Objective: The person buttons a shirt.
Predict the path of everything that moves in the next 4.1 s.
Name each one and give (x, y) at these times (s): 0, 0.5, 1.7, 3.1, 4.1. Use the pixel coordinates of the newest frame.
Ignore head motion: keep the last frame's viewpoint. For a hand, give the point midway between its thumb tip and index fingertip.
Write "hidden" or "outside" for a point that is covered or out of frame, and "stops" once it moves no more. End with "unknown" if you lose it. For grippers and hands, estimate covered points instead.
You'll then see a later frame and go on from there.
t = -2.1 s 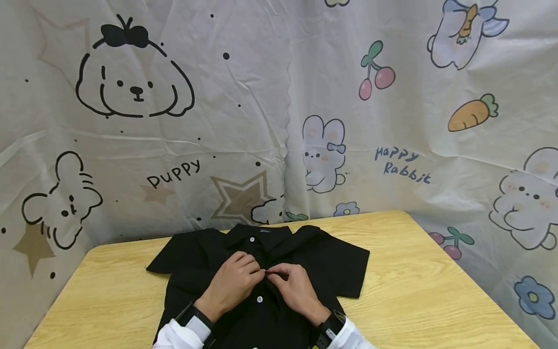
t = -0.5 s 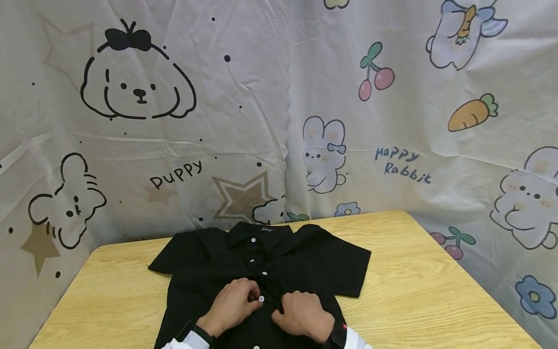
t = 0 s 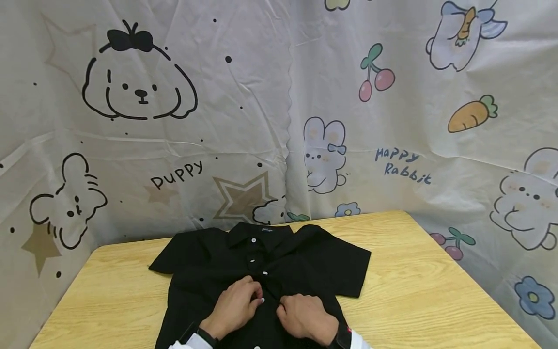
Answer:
left hand: (256, 297) (254, 278) (267, 285) (270, 292) (264, 305)
right hand: (276, 306) (286, 286) (268, 290) (267, 293) (265, 302)

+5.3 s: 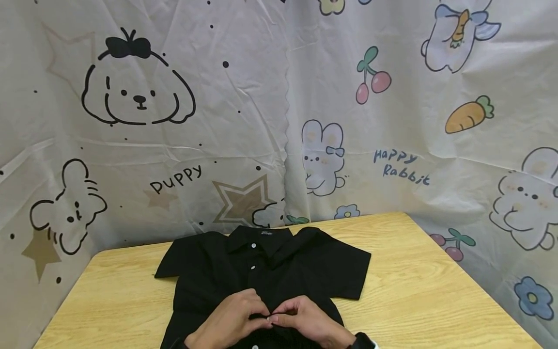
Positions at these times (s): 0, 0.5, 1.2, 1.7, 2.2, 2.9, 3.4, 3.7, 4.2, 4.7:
left hand: (266, 316) (264, 314) (266, 306) (266, 310) (264, 313) (262, 310) (266, 304) (263, 297) (252, 299) (257, 291)
right hand: (266, 314) (266, 309) (265, 305) (266, 308) (264, 305) (269, 302) (265, 301) (268, 299) (275, 287) (273, 292)

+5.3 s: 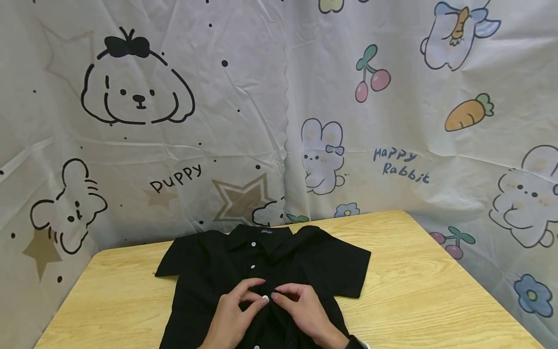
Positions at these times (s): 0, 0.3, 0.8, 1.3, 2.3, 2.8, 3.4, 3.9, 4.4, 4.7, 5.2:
left hand: (262, 286) (265, 288) (263, 293) (263, 295) (263, 307) (265, 306) (262, 304) (261, 300) (250, 308) (249, 320) (251, 297)
right hand: (266, 288) (265, 291) (263, 296) (263, 298) (264, 302) (266, 300) (265, 299) (265, 299) (272, 296) (273, 309) (276, 279)

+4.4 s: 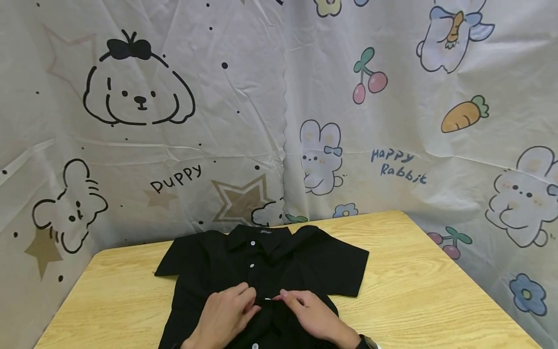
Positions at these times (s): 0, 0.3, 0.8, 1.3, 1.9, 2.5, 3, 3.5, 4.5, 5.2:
black short-sleeved button-up shirt: (260, 290) (262, 294) (262, 282) stops
left hand: (249, 306) (248, 319) (251, 296) (248, 287) (256, 312) (260, 305) (271, 286) (274, 291) (274, 308) (271, 312)
right hand: (271, 295) (272, 307) (275, 278) (271, 266) (282, 307) (286, 286) (279, 285) (274, 290) (271, 303) (272, 306)

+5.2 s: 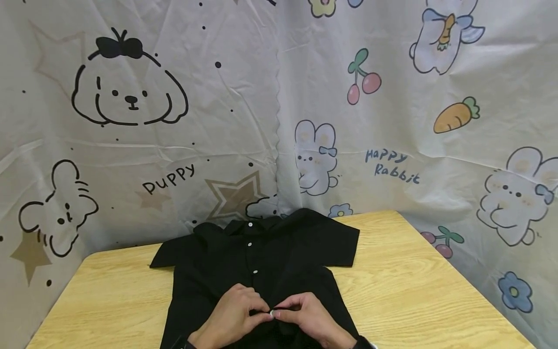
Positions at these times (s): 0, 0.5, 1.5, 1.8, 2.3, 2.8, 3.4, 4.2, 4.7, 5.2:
left hand: (266, 313) (268, 310) (266, 313) (267, 313) (269, 309) (271, 309) (266, 306) (265, 301) (263, 300) (260, 305)
right hand: (267, 307) (268, 306) (266, 308) (266, 307) (269, 303) (270, 305) (270, 303) (269, 299) stops

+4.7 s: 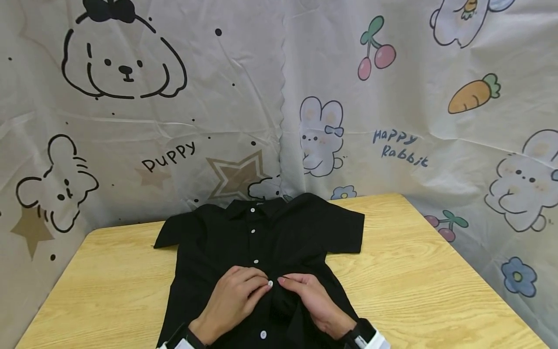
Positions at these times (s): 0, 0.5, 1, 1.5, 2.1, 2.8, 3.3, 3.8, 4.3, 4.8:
left hand: (265, 282) (262, 287) (264, 287) (264, 284) (270, 286) (270, 293) (266, 286) (261, 278) (259, 277) (259, 286)

